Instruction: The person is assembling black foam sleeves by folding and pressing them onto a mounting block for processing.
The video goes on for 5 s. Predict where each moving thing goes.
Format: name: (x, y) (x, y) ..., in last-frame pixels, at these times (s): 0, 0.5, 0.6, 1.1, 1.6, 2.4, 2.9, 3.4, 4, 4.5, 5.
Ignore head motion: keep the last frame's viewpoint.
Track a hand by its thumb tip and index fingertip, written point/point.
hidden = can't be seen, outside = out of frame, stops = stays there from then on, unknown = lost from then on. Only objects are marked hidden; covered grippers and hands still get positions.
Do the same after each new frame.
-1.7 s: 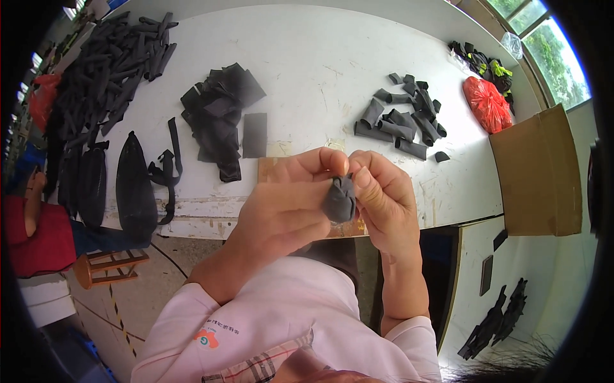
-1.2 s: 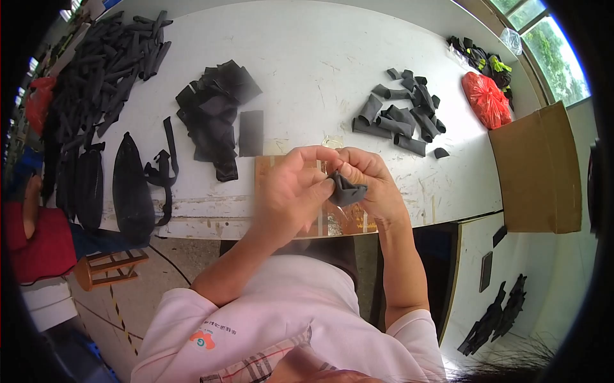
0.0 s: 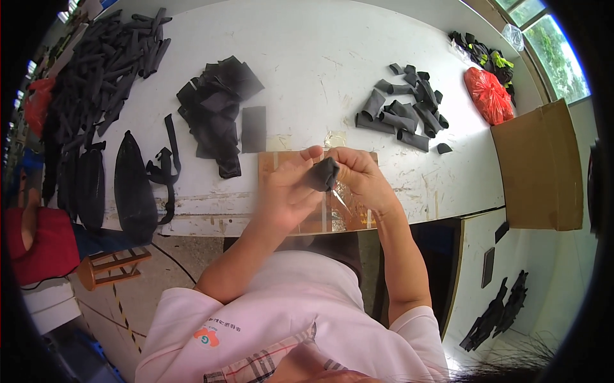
black fabric sleeve: (323, 174) (329, 169) (313, 158) (338, 176) (339, 181) (324, 174) (385, 116) stops
black fabric sleeve: (253, 129) (253, 129) (253, 129) (253, 129) (253, 129) (253, 129) (262, 122) (284, 186) (312, 202) (313, 207) (295, 196)
left hand: (302, 155)/(318, 149) (326, 173)/(330, 167) (314, 173)/(318, 164) (346, 185)/(345, 177) (341, 180)/(349, 168) (304, 157)/(312, 159) (257, 119)/(253, 120) (277, 190)/(281, 183) (299, 225)/(299, 218) (299, 206)/(302, 209) (299, 212)/(299, 210)
right hand: (334, 163)/(329, 175) (335, 185)/(345, 173) (326, 187)/(346, 181) (327, 196)/(328, 190) (328, 188)/(331, 185) (318, 189)/(330, 192) (342, 197)/(340, 203) (289, 201)/(291, 188) (320, 203)/(328, 202) (322, 220)/(324, 208) (306, 219)/(310, 207)

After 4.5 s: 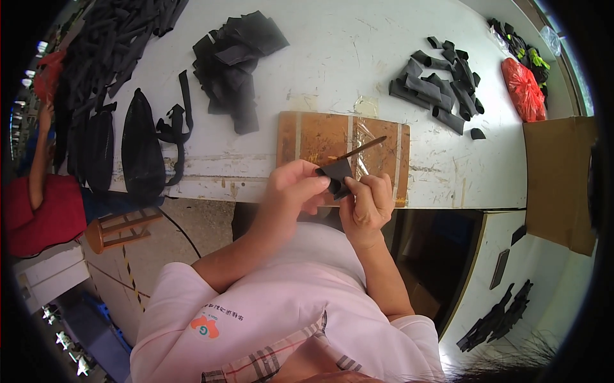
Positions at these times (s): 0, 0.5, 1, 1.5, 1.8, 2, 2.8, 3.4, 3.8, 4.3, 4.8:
black fabric sleeve: (337, 177) (317, 163) (328, 167) (336, 195) (339, 190) (347, 176) (358, 147) (380, 150) (354, 141) (363, 150) (367, 153)
left hand: (321, 175)/(324, 178) (320, 181)/(320, 178) (316, 185)/(314, 169) (326, 198)/(337, 179) (333, 179)/(335, 171) (344, 165)/(345, 155) (341, 128)/(349, 112) (356, 145)/(359, 119) (334, 125)/(355, 114) (355, 142)/(358, 126) (364, 150)/(371, 138)
right hand: (345, 192)/(349, 179) (326, 190)/(333, 177) (328, 184)/(327, 179) (346, 179)/(343, 180) (350, 180)/(354, 184) (364, 159)/(367, 171) (370, 129)/(363, 141) (375, 127)/(371, 139) (368, 125)/(361, 138) (368, 136)/(359, 145) (344, 170)/(363, 145)

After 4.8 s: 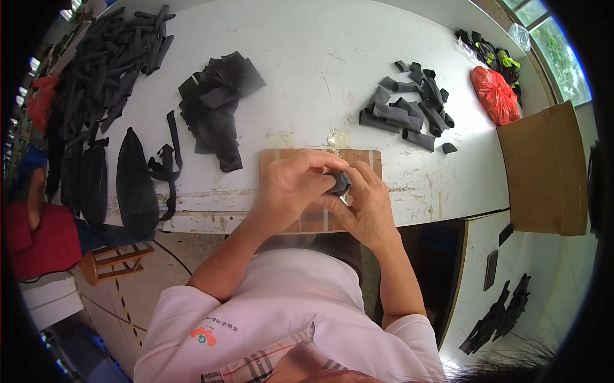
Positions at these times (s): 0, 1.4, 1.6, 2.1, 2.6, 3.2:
black fabric sleeve: (338, 183) (328, 170) (338, 171) (393, 105) stops
black fabric sleeve: hidden hidden hidden (251, 70) (266, 119) (273, 145)
left hand: (332, 181)/(337, 170) (303, 149)/(315, 152) (309, 145)/(319, 153) (264, 93)/(258, 89) (276, 130)/(262, 123) (248, 139)/(244, 138)
right hand: (318, 200)/(334, 176) (331, 192)/(339, 189) (327, 186)/(338, 189) (371, 156)/(369, 161) (368, 157)/(369, 163) (340, 190)/(337, 196)

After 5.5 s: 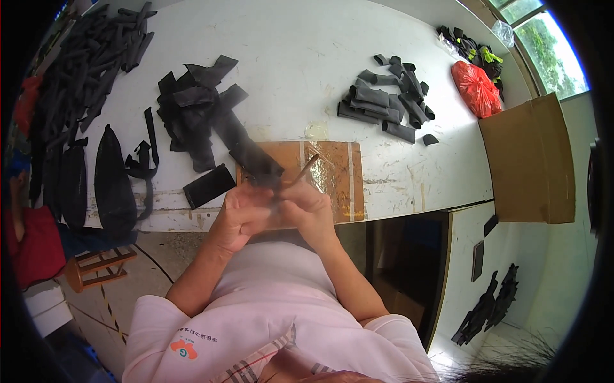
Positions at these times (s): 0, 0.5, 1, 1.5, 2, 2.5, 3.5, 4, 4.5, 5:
black fabric sleeve: (275, 201) (288, 205) (307, 188) (304, 164) (300, 170) (292, 161) (311, 136) (370, 95) stops
black fabric sleeve: (257, 163) (257, 163) (257, 163) (257, 163) (257, 163) (257, 163) (257, 163) (248, 168) (275, 203) (273, 202)
left hand: (267, 207)/(266, 192) (274, 209)/(275, 190) (293, 185)/(293, 173) (283, 151)/(298, 144) (291, 164)/(292, 146) (277, 164)/(280, 154) (265, 149)/(261, 140) (248, 164)/(246, 149) (255, 197)/(247, 180) (269, 205)/(271, 207)
right hand: (282, 202)/(284, 200) (291, 194)/(290, 200) (308, 180)/(316, 184) (316, 146)/(315, 164) (311, 160)/(309, 173) (297, 180)/(317, 180) (311, 157)/(316, 177) (273, 203)/(286, 198) (283, 211)/(287, 205) (296, 216)/(294, 206)

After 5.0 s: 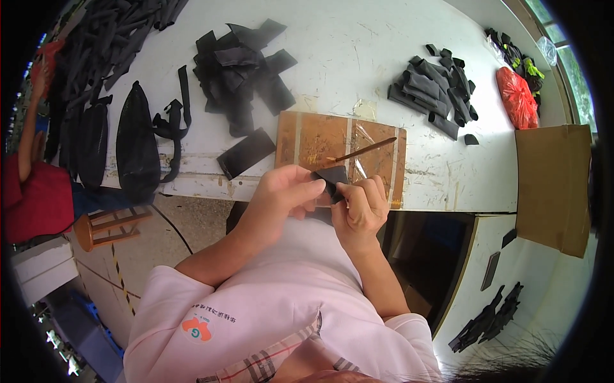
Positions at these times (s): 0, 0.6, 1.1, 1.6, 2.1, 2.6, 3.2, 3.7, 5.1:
black fabric sleeve: (331, 182) (320, 174) (310, 166) (317, 201) (344, 189) (353, 146) (337, 131) (368, 151) (463, 56)
left hand: (317, 182)/(318, 185) (317, 182)/(316, 180) (306, 182)/(305, 172) (305, 201)/(316, 177) (343, 176)/(344, 165) (338, 128)/(353, 125) (343, 127)/(350, 123) (384, 170)/(383, 161) (243, 144)/(238, 140)
right hand: (339, 197)/(342, 187) (322, 189)/(330, 182) (320, 183)/(321, 180) (331, 184)/(329, 192) (352, 176)/(366, 176) (368, 138)/(362, 151) (356, 157)/(370, 145) (353, 165)/(354, 160) (465, 85)/(451, 82)

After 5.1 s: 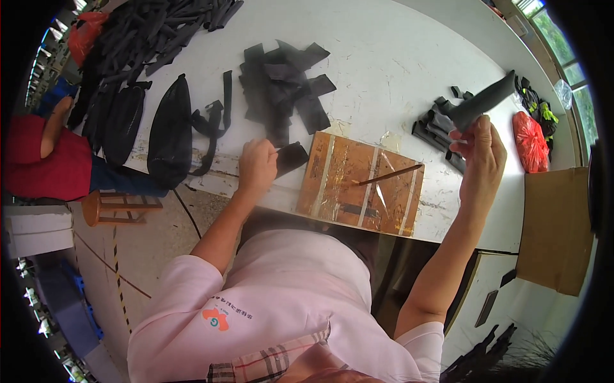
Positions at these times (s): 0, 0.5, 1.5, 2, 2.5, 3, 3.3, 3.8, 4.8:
black fabric sleeve: (483, 101) (433, 102) stops
black fabric sleeve: (288, 159) (352, 218) (371, 185) (344, 199) (356, 185) (365, 200) (382, 196) (393, 169) (381, 173)
left hand: (275, 155)/(271, 150) (332, 211)/(334, 205) (349, 191)/(347, 186) (344, 194)/(351, 179) (345, 183)/(345, 175) (363, 214)/(372, 194) (378, 188)/(377, 184) (377, 153)/(390, 150) (371, 165)/(373, 150)
right hand: (480, 127)/(469, 124) (352, 204)/(353, 203) (355, 198)/(358, 196) (356, 192)/(355, 190) (353, 195)/(355, 199) (373, 207)/(375, 207) (390, 197)/(396, 198) (406, 165)/(399, 177) (389, 165)/(382, 175)

